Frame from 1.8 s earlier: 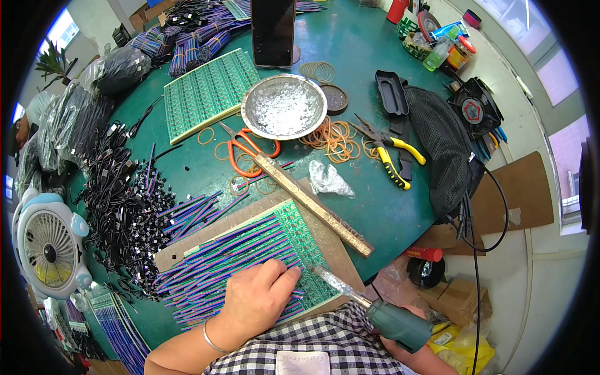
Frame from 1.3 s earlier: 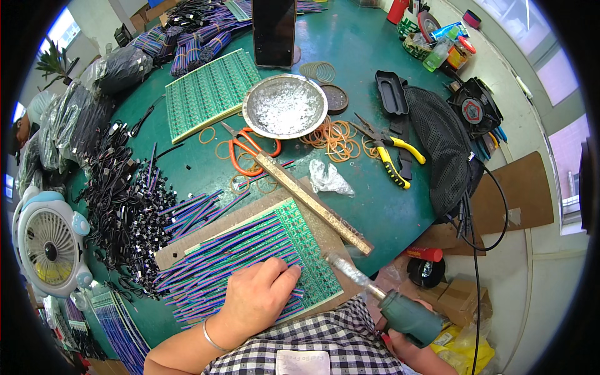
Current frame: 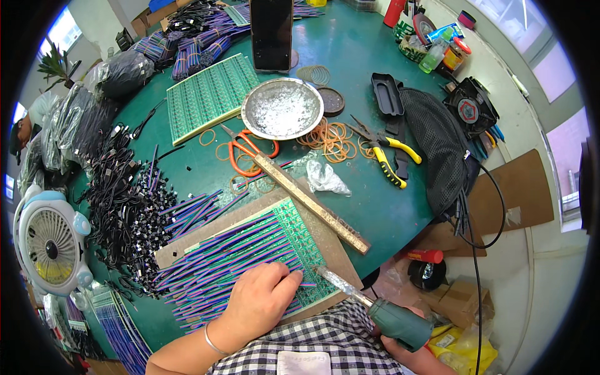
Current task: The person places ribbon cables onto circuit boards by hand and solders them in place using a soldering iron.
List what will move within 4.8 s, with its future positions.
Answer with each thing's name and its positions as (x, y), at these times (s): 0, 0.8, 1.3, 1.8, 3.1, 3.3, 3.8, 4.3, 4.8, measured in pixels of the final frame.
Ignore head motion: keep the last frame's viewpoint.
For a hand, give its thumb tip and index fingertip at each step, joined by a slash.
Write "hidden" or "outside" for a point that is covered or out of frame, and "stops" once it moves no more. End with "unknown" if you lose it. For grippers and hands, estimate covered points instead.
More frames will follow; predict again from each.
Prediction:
green-handled soldering iron: (377, 309) (375, 309) (375, 310) (377, 313) (375, 309) (372, 308) (378, 309) (372, 308) (402, 292)
right hand: (377, 336)/(377, 325) (377, 334)/(379, 322) (376, 335)/(378, 324) (378, 336)/(379, 324) (376, 334)/(377, 327) (375, 330)/(377, 323) (376, 331)/(377, 323) (377, 329)/(377, 323) (402, 322)/(396, 297)

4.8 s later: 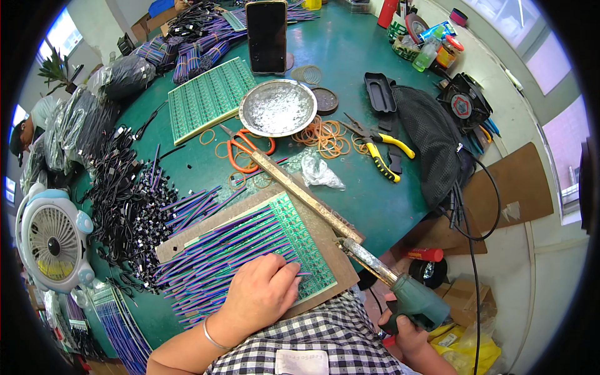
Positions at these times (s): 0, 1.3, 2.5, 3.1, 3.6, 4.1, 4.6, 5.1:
green-handled soldering iron: (399, 286) (371, 304) (377, 308) (390, 303) (396, 282) (406, 281) (406, 272) (399, 277)
purple-blue ribbon cable: (301, 275) (296, 268) (294, 268) (295, 267) (281, 282) stops
small bunch of purple-blue ribbon cables: (196, 207) (196, 207) (196, 207) (196, 207) (198, 205) (201, 203) (203, 201) (181, 200)
left hand: (290, 282)/(298, 269) (290, 288)/(298, 274) (287, 285)/(299, 276) (289, 287)/(297, 274) (242, 184)/(241, 175) (270, 116)/(269, 112) (208, 207)/(204, 184) (179, 194)/(184, 187)
right hand: (400, 316)/(394, 292) (376, 330)/(376, 322) (377, 331)/(377, 324) (379, 332)/(380, 317) (397, 315)/(390, 293) (403, 311)/(396, 290) (405, 305)/(398, 284) (399, 309)/(396, 283)

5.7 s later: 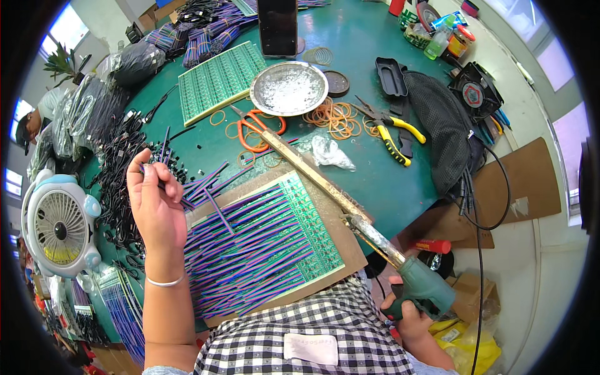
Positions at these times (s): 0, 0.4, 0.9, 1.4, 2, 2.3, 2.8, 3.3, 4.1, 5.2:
green-handled soldering iron: (407, 267) (410, 273) (393, 295) (388, 295) (380, 298) (383, 298) (381, 299) (384, 301) (396, 296) (389, 302)
small bunch of purple-blue ribbon cables: (169, 189) (248, 208) (307, 265) (305, 279) (305, 282) (305, 282) (304, 282) (306, 282) (285, 283) hidden
left hand: (153, 169)/(153, 152) (240, 220)/(247, 205) (292, 274)/(304, 264) (295, 277)/(307, 265) (293, 280)/(308, 265) (292, 279)/(307, 266) (297, 279)/(307, 264) (298, 278)/(307, 265) (267, 281)/(285, 268) (298, 281)/(310, 269)
right hand: (404, 301)/(402, 274) (405, 306)/(401, 283) (395, 326)/(389, 310) (387, 326)/(388, 308) (383, 323)/(385, 310) (381, 327)/(383, 314) (383, 326)/(386, 311) (383, 325)/(386, 313) (390, 321)/(387, 317) (388, 327)/(388, 317)

